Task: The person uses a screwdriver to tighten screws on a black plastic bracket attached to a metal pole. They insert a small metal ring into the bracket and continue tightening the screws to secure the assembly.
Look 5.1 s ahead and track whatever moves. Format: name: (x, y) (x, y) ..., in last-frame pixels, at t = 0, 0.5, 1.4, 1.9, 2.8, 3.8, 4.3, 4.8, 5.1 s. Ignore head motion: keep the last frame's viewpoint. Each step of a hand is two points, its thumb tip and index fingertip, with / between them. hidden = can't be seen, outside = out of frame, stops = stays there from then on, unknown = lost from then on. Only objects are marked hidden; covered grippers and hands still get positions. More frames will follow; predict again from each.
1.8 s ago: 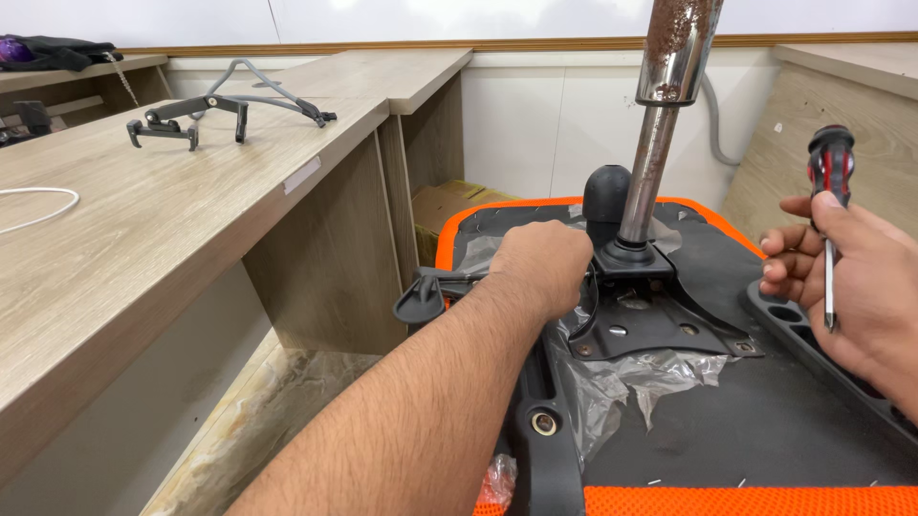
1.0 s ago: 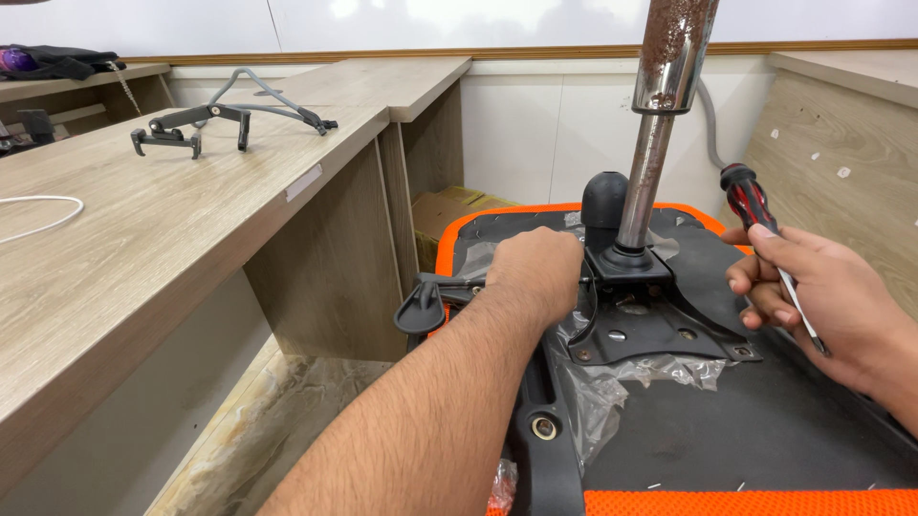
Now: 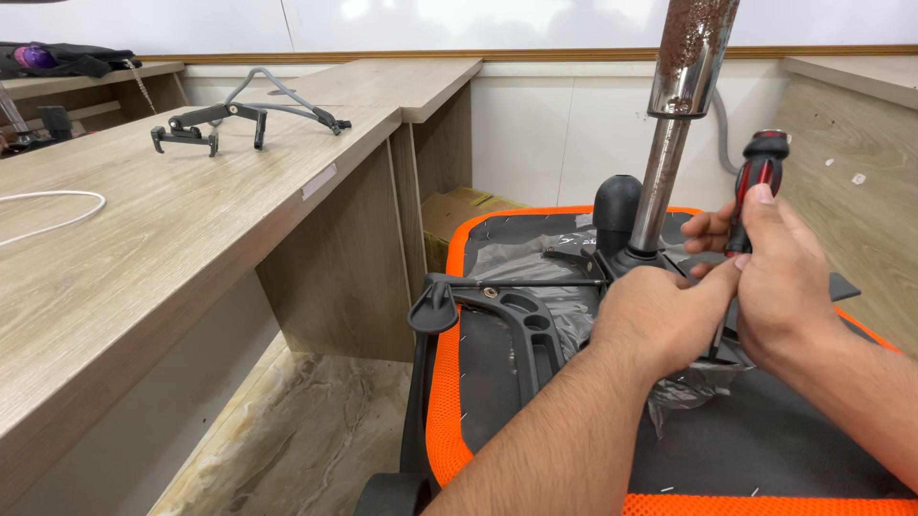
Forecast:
red and black screwdriver: (746, 222) (863, 195) (872, 205) (839, 196) (851, 207) (833, 200) (852, 203) stops
left hand: (741, 265)/(695, 310) (753, 333)/(727, 341) (755, 343)/(723, 356) (747, 343)/(716, 346) (741, 336)/(715, 340) (730, 335)/(712, 337) (714, 322)/(698, 328) (708, 318)/(690, 324) (698, 310)/(680, 314)
right hand: (762, 187)/(721, 214) (908, 137)/(875, 158) (913, 143)/(872, 183) (891, 93)/(836, 136) (881, 105)/(865, 152) (881, 103)/(833, 145) (901, 91)/(863, 144) (906, 95)/(852, 148) (882, 98)/(853, 150)

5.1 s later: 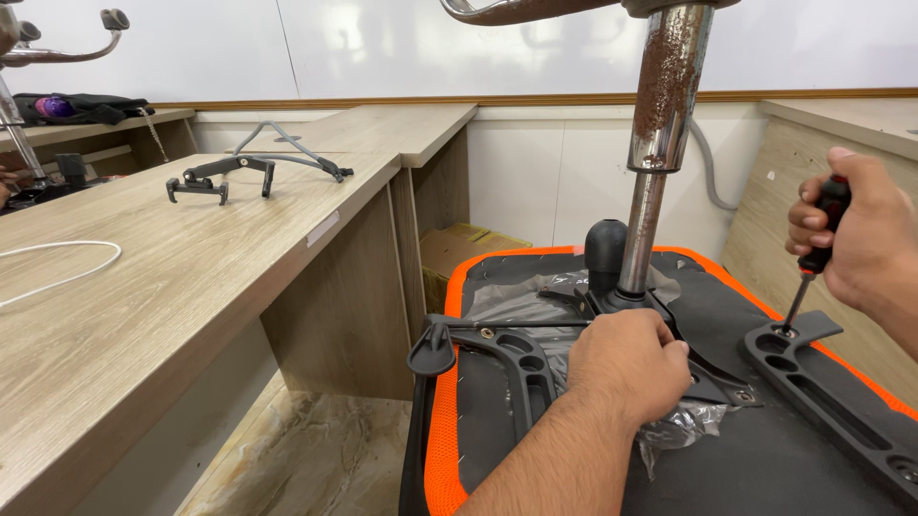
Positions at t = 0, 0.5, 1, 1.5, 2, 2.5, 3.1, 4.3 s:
left hand: (682, 350)/(667, 353) (654, 333)/(622, 322) (659, 341)/(624, 332) (658, 342)/(626, 339) (661, 344)/(628, 338) (662, 338)/(629, 331) (633, 319)/(619, 312) (661, 344)/(645, 328)
right hand: (839, 152)/(818, 198) (881, 146)/(820, 192) (861, 149)/(828, 192) (833, 167)/(825, 208) (872, 144)/(825, 193) (883, 155)/(843, 178) (876, 187)/(854, 197) (899, 171)/(846, 203)

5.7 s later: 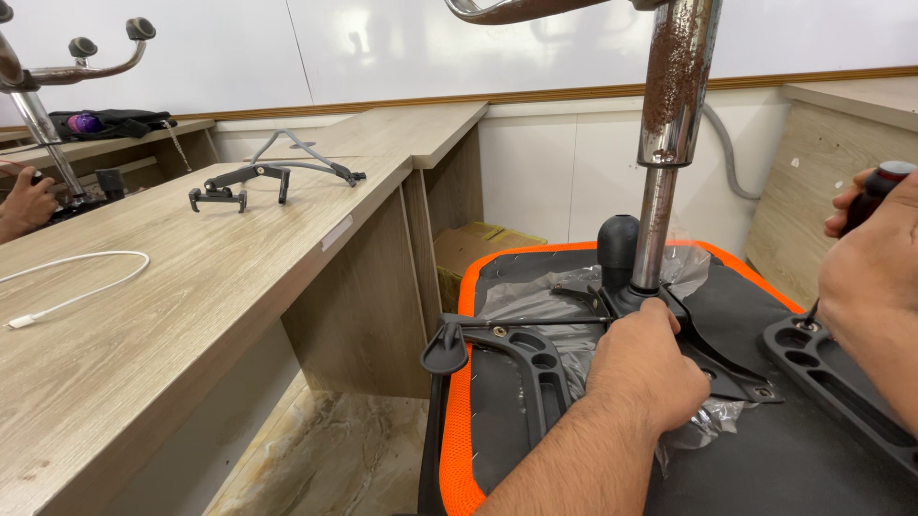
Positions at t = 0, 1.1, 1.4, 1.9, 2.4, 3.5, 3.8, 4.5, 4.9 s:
red and black screwdriver: (859, 218) (877, 216) (874, 210) (863, 210) (860, 203) (876, 214) (879, 215) (871, 204) (869, 203)
left hand: (676, 376)/(663, 329) (668, 351)/(666, 323) (666, 359)/(663, 326) (664, 361)/(663, 327) (666, 354)/(662, 323) (665, 368)/(665, 322) stops
right hand: outside/(859, 199) (856, 195)/(877, 198) (884, 202)/(868, 207) (865, 213)/(860, 214) (853, 217)/(847, 221) (853, 206)/(868, 212) (858, 210)/(864, 216) (867, 212)/(853, 216) (855, 206)/(861, 211)

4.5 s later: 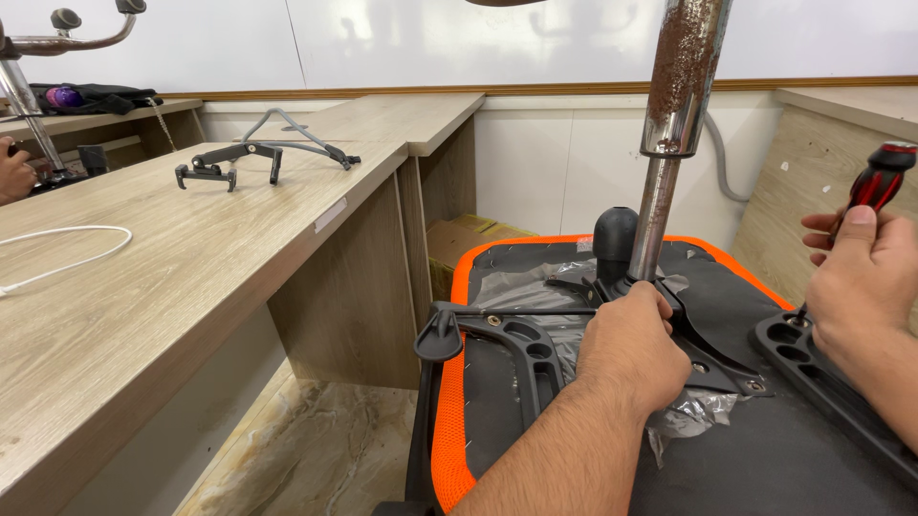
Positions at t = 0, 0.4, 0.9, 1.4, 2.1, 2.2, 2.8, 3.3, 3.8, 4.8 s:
red and black screwdriver: (863, 204) (862, 202) (863, 199) (867, 205) (869, 206) (871, 202) (853, 201) (866, 204) (878, 206) (836, 228)
right hand: (860, 212)/(845, 216) (848, 205)/(854, 211) (856, 210)/(854, 214) (873, 216)/(855, 222) (845, 211)/(860, 214) (852, 206)/(854, 210) (857, 213)/(845, 220) (864, 215)/(847, 223) (863, 206)/(861, 216) (898, 169)/(843, 186)

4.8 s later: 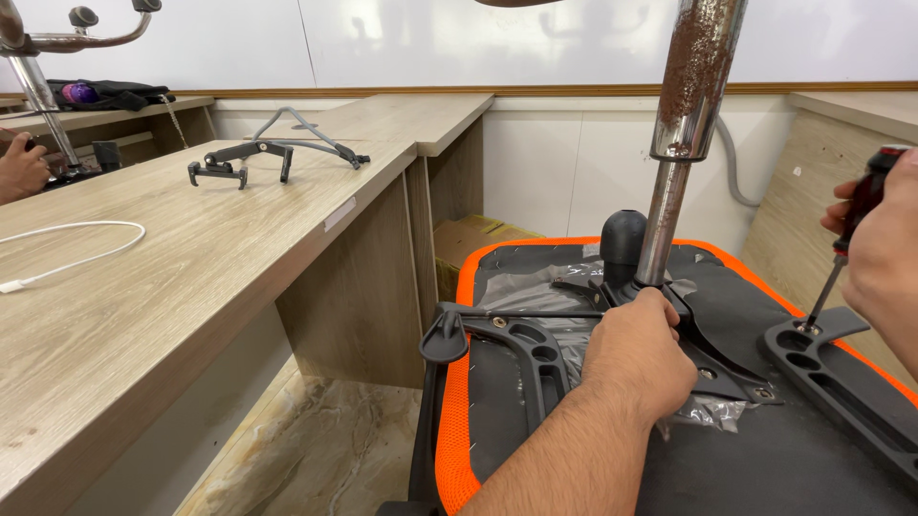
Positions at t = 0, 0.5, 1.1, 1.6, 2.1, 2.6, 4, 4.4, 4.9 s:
red and black screwdriver: (852, 232) (854, 234) (827, 233) (812, 227) (819, 222) (816, 218) stops
left hand: (665, 363)/(668, 326) (656, 362)/(658, 329) (640, 357)/(639, 324) (634, 360)/(635, 327) (625, 351)/(624, 320) (635, 335)/(632, 318) stops
right hand: (917, 172)/(860, 189) (896, 180)/(860, 188) (867, 177)/(840, 192) (843, 174)/(820, 184) (864, 165)/(826, 188) (837, 159)/(815, 178) (849, 172)/(813, 197) stops

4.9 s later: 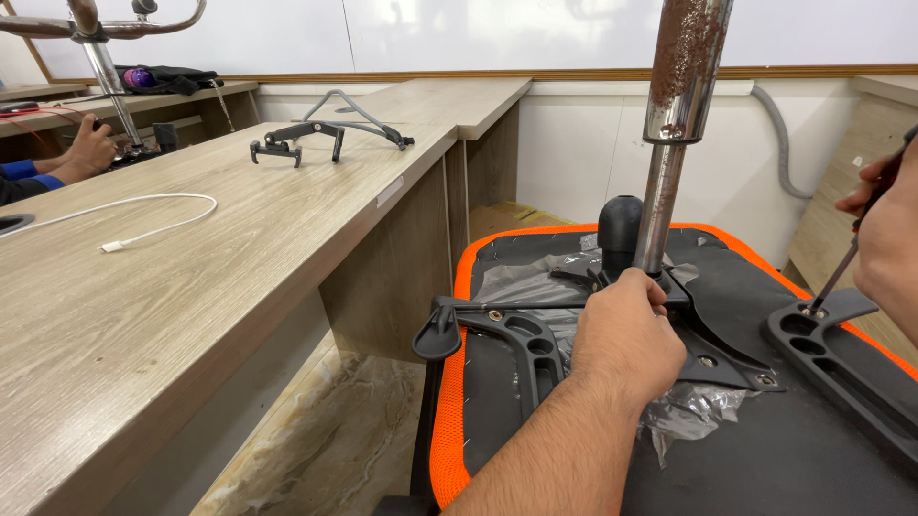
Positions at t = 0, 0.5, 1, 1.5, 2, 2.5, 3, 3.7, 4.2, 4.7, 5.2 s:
red and black screwdriver: (869, 209) (869, 208) (869, 211) (862, 210) (872, 221) (865, 215) (851, 209) (852, 211) (856, 210) (835, 211) (845, 211)
right hand: (915, 166)/(873, 187) (911, 160)/(872, 180) (910, 166)/(873, 184) (908, 164)/(872, 181) (904, 167)/(876, 180) (901, 166)/(860, 184) (889, 160)/(848, 184) (894, 162)/(844, 183) (904, 152)/(849, 186) (896, 138)/(832, 185) (913, 144)/(846, 186)

